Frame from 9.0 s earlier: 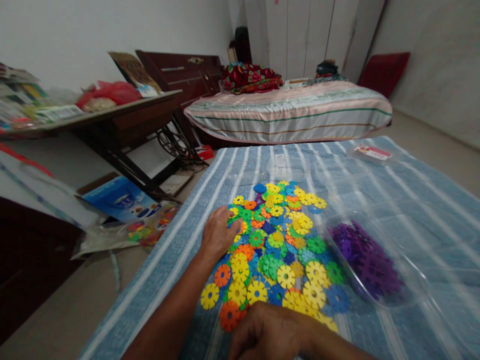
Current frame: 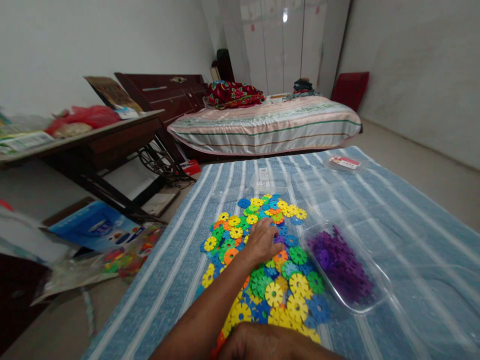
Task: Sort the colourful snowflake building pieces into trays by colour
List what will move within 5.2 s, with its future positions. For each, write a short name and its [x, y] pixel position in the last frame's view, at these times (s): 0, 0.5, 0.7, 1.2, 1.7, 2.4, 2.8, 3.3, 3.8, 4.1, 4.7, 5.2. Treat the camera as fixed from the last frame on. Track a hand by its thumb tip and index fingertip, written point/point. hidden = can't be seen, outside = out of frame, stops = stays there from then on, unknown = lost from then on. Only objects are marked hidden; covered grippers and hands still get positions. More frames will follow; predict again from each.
purple snowflake piece: [279, 241] [276, 238] [301, 235] [329, 258] stops
pile of colourful snowflake pieces: [263, 265] [263, 265] [263, 265] [266, 266] [264, 268] [263, 269] [264, 268] [265, 269] [267, 269] [269, 273] [271, 272] [267, 275]
left hand: [281, 247]/[278, 240] [276, 237]/[271, 240] [298, 232]/[294, 234] [269, 268]/[271, 249] [260, 259]/[262, 246] [291, 288]/[291, 265] [279, 268]/[283, 260] [286, 283]/[289, 274] [233, 271]/[228, 258] [262, 287]/[259, 261] [236, 237]/[228, 228] [249, 298]/[249, 268]

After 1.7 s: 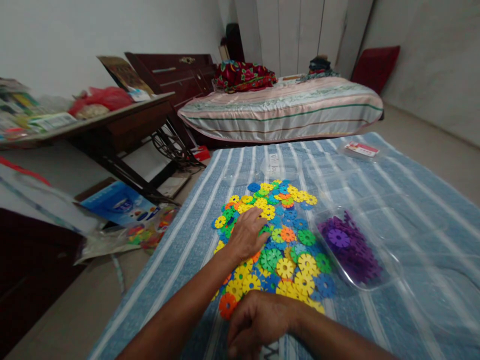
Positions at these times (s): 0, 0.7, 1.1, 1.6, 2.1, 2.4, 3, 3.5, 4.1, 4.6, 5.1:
pile of colourful snowflake pieces: [271, 246] [271, 246] [271, 245] [272, 246] [274, 247] [276, 250] [277, 250] [275, 251] [280, 251] [262, 240] [260, 230]
left hand: [267, 238]/[270, 227] [296, 263]/[298, 244] [285, 246]/[290, 240] [292, 260]/[295, 252] [242, 246]/[237, 235] [269, 262]/[266, 239] [245, 217]/[237, 209] [257, 269]/[257, 244] [255, 244]/[256, 234] [233, 236]/[228, 227] [218, 213]/[212, 209]

